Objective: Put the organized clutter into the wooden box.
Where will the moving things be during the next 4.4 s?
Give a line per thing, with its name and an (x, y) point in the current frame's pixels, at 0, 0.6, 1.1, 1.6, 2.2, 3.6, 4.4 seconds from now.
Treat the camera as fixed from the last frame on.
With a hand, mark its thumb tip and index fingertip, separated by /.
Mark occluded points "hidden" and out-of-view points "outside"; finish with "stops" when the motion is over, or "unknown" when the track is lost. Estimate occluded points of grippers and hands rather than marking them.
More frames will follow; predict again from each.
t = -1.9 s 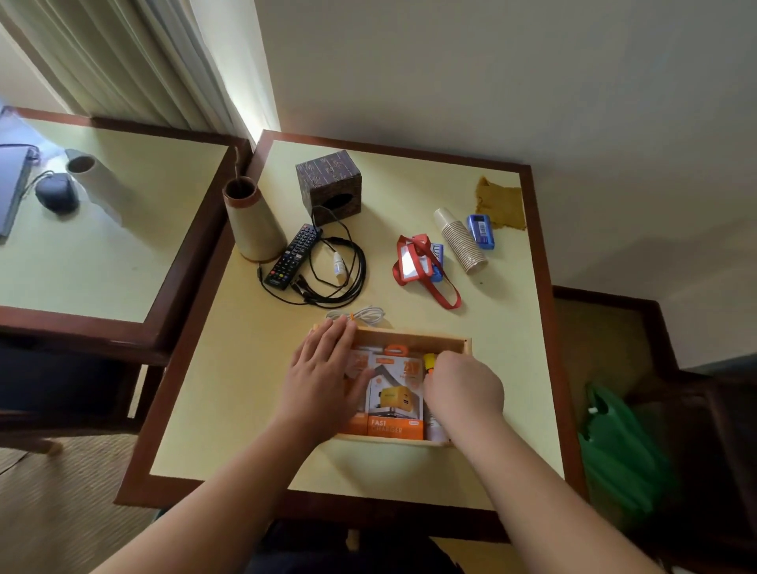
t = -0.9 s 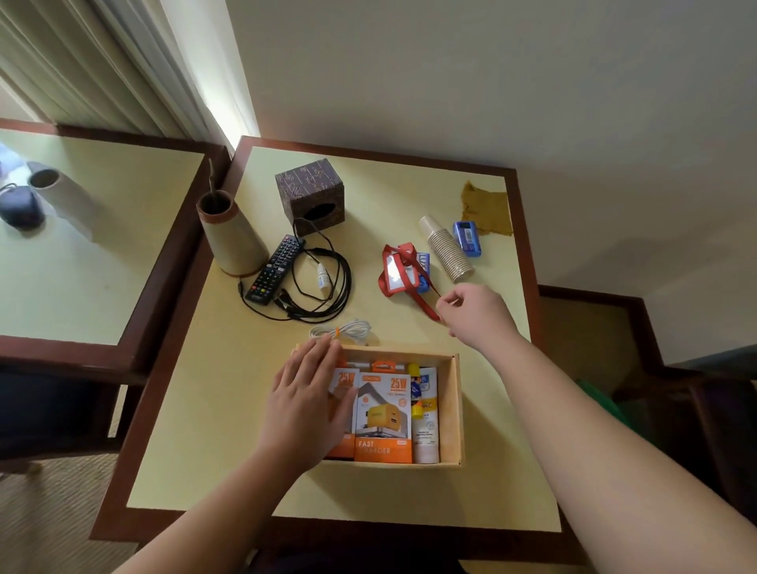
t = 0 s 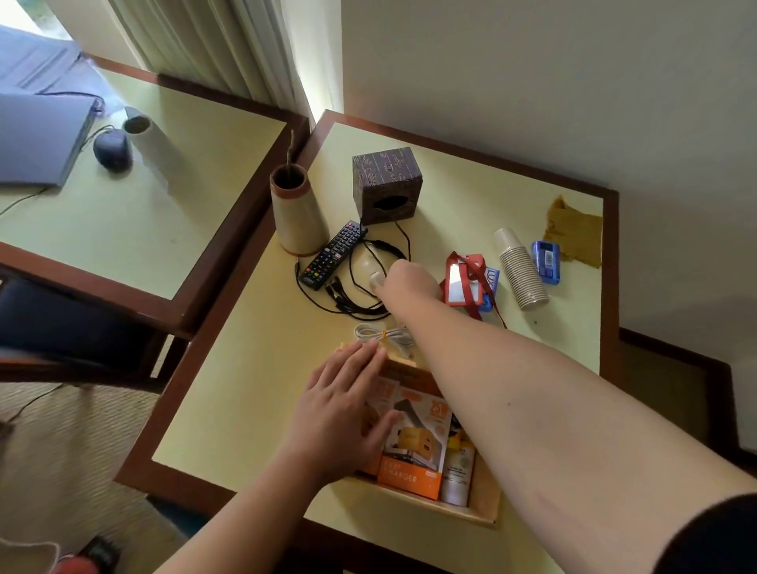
small white dropper bottle: (377, 282) (347, 286) (416, 316) (460, 480) stops
red badge holder with lanyard: (464, 282) (464, 282) (464, 282) (464, 282) (467, 285) (466, 324) (561, 225)
left hand: (397, 409)/(380, 345) (398, 410)/(380, 347) (396, 408)/(380, 345) (397, 411)/(381, 345) (397, 412)/(383, 344) (389, 384)/(381, 339) (615, 220)/(583, 207)
right hand: (387, 275)/(399, 282) (353, 292)/(364, 283) (433, 313)/(436, 312) (463, 449)/(463, 444) (477, 311)/(483, 303) (502, 306)/(495, 301) (687, 237)/(693, 247)

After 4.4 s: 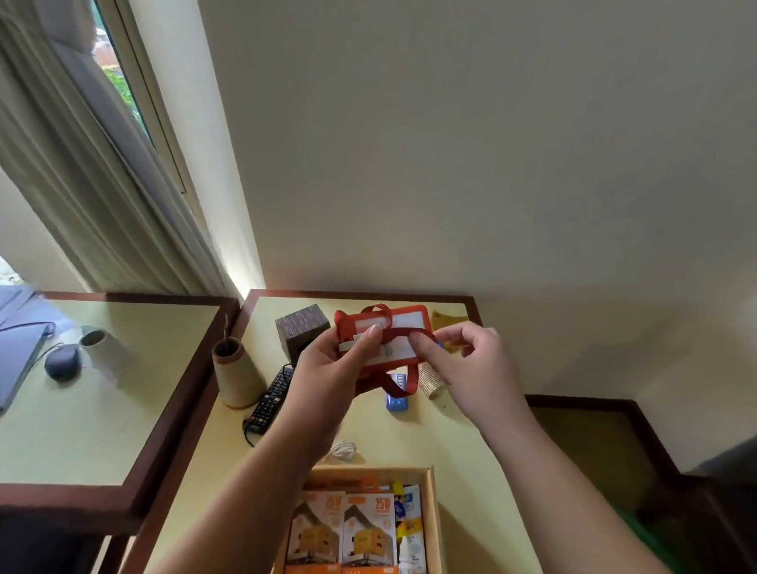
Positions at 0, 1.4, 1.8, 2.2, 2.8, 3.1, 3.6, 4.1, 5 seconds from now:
red badge holder with lanyard: (384, 337) (437, 269) (416, 282) (450, 216) (459, 237) (381, 320) (405, 200) (415, 335) (389, 398)
left hand: (377, 334)/(376, 329) (353, 299)/(354, 279) (394, 252)/(414, 270) (384, 271)/(378, 256) (378, 260)/(373, 290) (391, 212)/(359, 234) (405, 283)/(390, 319) (385, 292)/(385, 336) (387, 395)/(385, 419)
right hand: (415, 332)/(434, 333) (458, 245)/(457, 230) (426, 249)/(409, 203) (483, 193)/(486, 182) (489, 227)/(492, 218) (412, 306)/(411, 291) (451, 201)/(453, 178) (437, 329)/(441, 316) (406, 389)/(410, 376)

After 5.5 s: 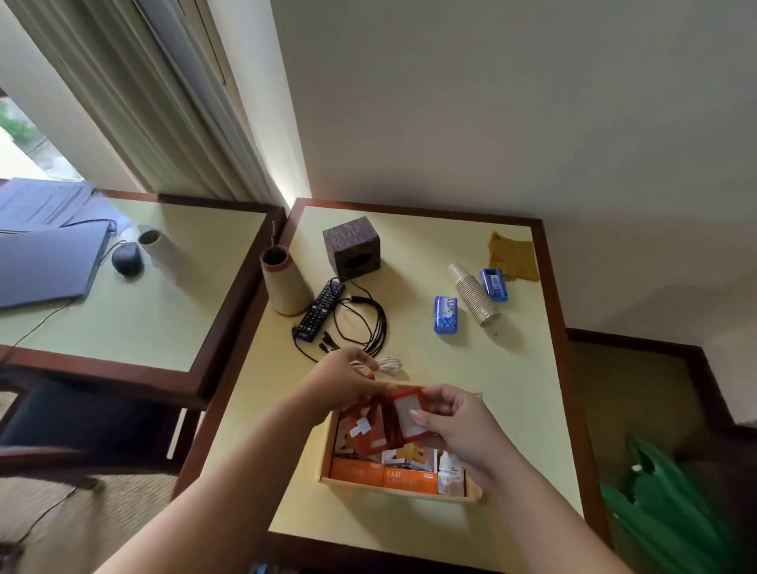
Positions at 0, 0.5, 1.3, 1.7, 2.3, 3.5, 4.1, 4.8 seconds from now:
red badge holder with lanyard: (388, 420) (395, 438) (399, 465) (390, 461) stops
blue Lux soap box: (446, 315) (446, 315) (446, 315) (446, 315) (443, 315) (451, 431) (447, 416) (447, 416)
blue soap box with barcode: (493, 284) (493, 284) (493, 284) (493, 284) (493, 284) (493, 284) (492, 280) (505, 338)
left hand: (395, 387)/(377, 374) (396, 405)/(382, 424) (380, 445)/(387, 433) (384, 434)/(386, 434) (377, 441)/(377, 434) (374, 448)/(377, 446) (385, 439)/(380, 443) (379, 437)/(380, 425)
right hand: (411, 418)/(413, 404) (417, 437)/(422, 416) (408, 443)/(407, 435) (444, 327)/(448, 314) (437, 323)/(448, 311) (444, 403)/(457, 399) (487, 290)/(503, 290) (501, 349)/(518, 347)

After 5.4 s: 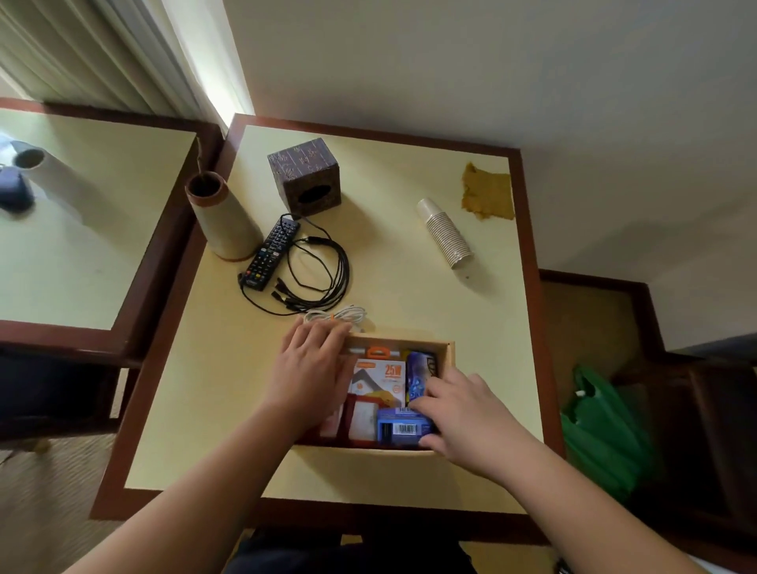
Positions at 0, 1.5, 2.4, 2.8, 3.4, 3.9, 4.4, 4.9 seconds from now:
coiled white cable: (337, 315) (424, 370) (409, 373) (424, 378) (425, 373) (425, 419) stops
black remote control: (271, 252) (271, 252) (277, 242) (275, 241) (288, 275) (361, 338) (381, 349) (349, 353)
left hand: (354, 356)/(348, 327) (339, 367)/(331, 326) (276, 276)/(255, 252) (268, 278)/(257, 261) (291, 309)/(283, 284) (357, 377)/(353, 352) (343, 357)/(335, 306) (321, 357)/(324, 343)
right hand: (414, 432)/(408, 397) (424, 396)/(434, 399) (408, 395)/(404, 385) (414, 394)/(423, 377) (385, 426)/(397, 397) (363, 331)/(365, 332) (377, 347)/(367, 328) (376, 358)/(367, 339)

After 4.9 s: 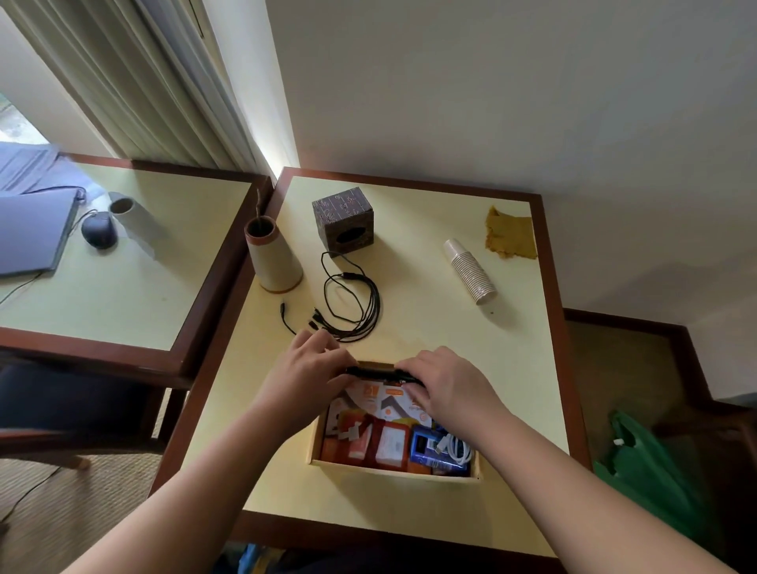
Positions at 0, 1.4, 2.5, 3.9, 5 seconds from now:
black multi-head charging cable: (348, 305) (348, 305) (348, 305) (385, 310) outside
left hand: (356, 378)/(358, 367) (351, 397)/(350, 367) (354, 382)/(348, 363) (367, 382)/(355, 342) (419, 88)/(438, 141)
right hand: (405, 383)/(397, 365) (418, 403)/(414, 383) (412, 355)/(401, 364) (397, 301)/(394, 297) unknown

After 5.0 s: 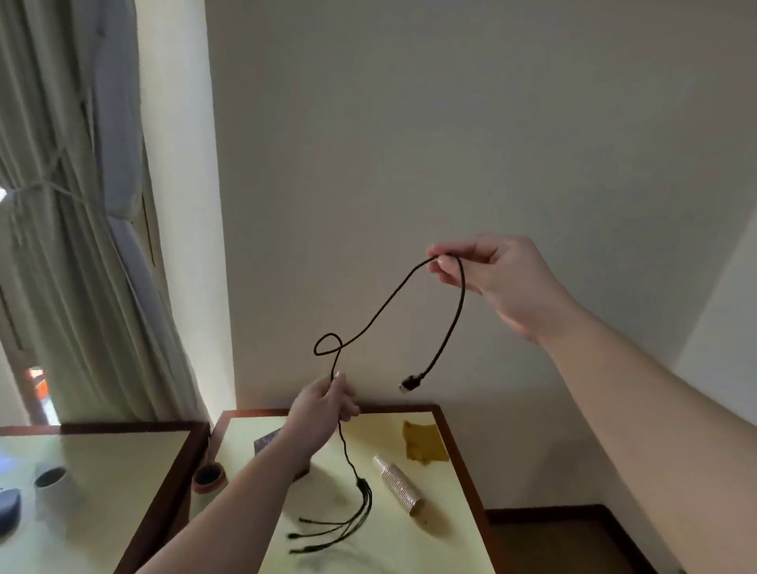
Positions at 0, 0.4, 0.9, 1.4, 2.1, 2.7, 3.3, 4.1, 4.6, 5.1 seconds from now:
black multi-head charging cable: (345, 349) (397, 286) (402, 257) (394, 260) (377, 287) (393, 261) (377, 296) (391, 382) (404, 356) (422, 343)
left hand: (342, 373)/(355, 397) (394, 285)/(400, 302) (364, 273)/(355, 296) (378, 260)/(377, 281) (361, 288)/(364, 297) (405, 302)/(387, 297) (359, 289)/(363, 287) (413, 321)/(408, 338) (374, 378)/(397, 372) (384, 418)/(399, 412)
right hand: (444, 266)/(435, 255) (415, 310)/(419, 277) (474, 247)/(460, 263) (441, 261)/(440, 288) (443, 301)/(444, 317) (429, 308)/(428, 325) (451, 314)/(453, 331) (472, 224)/(443, 240) (425, 353)/(421, 388) (472, 252)/(462, 265)

